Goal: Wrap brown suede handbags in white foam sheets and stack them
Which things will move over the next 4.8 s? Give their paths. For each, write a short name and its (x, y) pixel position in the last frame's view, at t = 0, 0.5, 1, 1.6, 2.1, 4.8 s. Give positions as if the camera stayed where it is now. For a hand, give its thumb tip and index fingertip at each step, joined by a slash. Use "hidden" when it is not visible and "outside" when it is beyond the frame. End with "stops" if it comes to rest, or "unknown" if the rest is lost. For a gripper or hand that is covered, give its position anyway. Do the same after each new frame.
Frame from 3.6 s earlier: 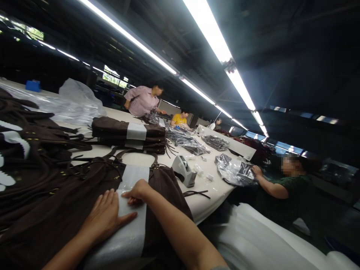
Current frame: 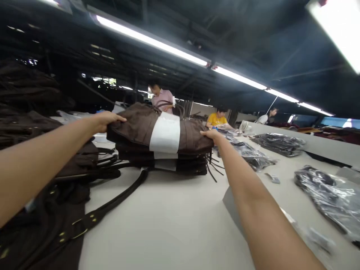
brown suede handbag with white foam band: hidden (161, 145) (160, 141) (166, 134) stops
stack of foam-wrapped brown handbags: (165, 162) (165, 162) (162, 159) (167, 149) stops

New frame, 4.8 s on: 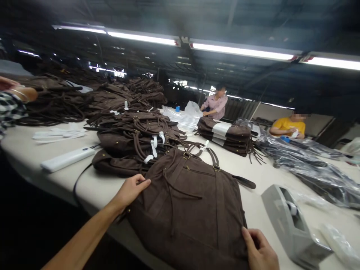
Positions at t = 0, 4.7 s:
brown suede handbag with zip pockets: (188, 206) (183, 195)
left hand: (154, 183)/(146, 185) (149, 191)/(143, 175)
right hand: (243, 229)/(243, 238) (233, 215)/(236, 207)

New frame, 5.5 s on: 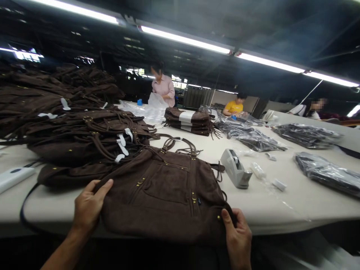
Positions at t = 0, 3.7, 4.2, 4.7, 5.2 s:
brown suede handbag with zip pockets: (166, 197) (174, 177) (173, 174) (173, 178) (166, 164)
left hand: (112, 181)/(108, 185) (119, 191)/(120, 190) (130, 170)/(131, 168) (126, 166)/(129, 162) (128, 165)/(131, 161)

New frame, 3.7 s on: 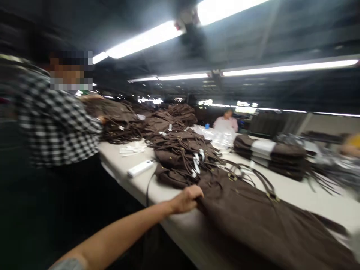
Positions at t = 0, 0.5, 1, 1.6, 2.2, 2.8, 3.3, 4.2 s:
brown suede handbag with zip pockets: (259, 221) (258, 216) (254, 220) (243, 197) (246, 208) (244, 204) (249, 201) (241, 189)
left hand: (201, 203)/(201, 203) (210, 188)/(209, 186) (206, 182)/(207, 180) (206, 182)/(207, 179) (224, 217)/(223, 204) (215, 214)/(215, 197) (230, 188)/(222, 183) (224, 185)/(230, 187)

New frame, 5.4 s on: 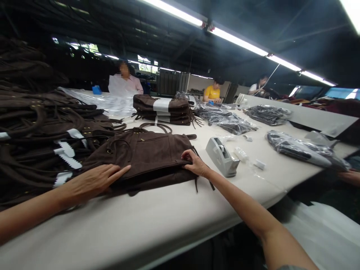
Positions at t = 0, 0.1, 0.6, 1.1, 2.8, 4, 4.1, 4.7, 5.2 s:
brown suede handbag with zip pockets: (147, 159) (150, 159) (151, 157) (151, 160) (150, 163) (144, 178) (148, 183) (145, 184) (143, 184)
right hand: (184, 167)/(182, 157) (184, 164)/(185, 160) (181, 181)/(182, 171) (184, 183)/(186, 172) (197, 158)/(199, 160) (214, 198)/(200, 194) (212, 201)/(197, 198) (199, 214)/(187, 193) (187, 207)/(165, 202)

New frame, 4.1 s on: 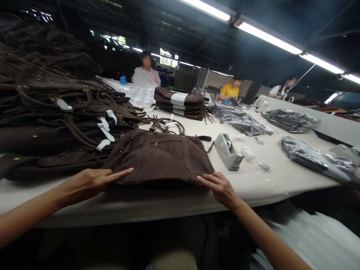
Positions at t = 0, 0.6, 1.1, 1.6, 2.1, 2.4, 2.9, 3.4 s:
brown suede handbag with zip pockets: (160, 160) (158, 160) (156, 161) (154, 161) (154, 162) (154, 162) (145, 160) (145, 160)
left hand: (104, 177)/(127, 171) (114, 171)/(141, 169) (111, 173)/(134, 174) (96, 178)/(122, 170) (108, 173)/(134, 170) (121, 181)/(144, 168) (161, 176)/(166, 163) (154, 176)/(162, 171)
right hand: (211, 182)/(198, 176) (198, 190)/(191, 171) (189, 183)/(172, 175) (200, 185)/(181, 179) (175, 193)/(170, 175) (158, 187)/(153, 172) (177, 183)/(183, 167) (197, 179)/(211, 170)

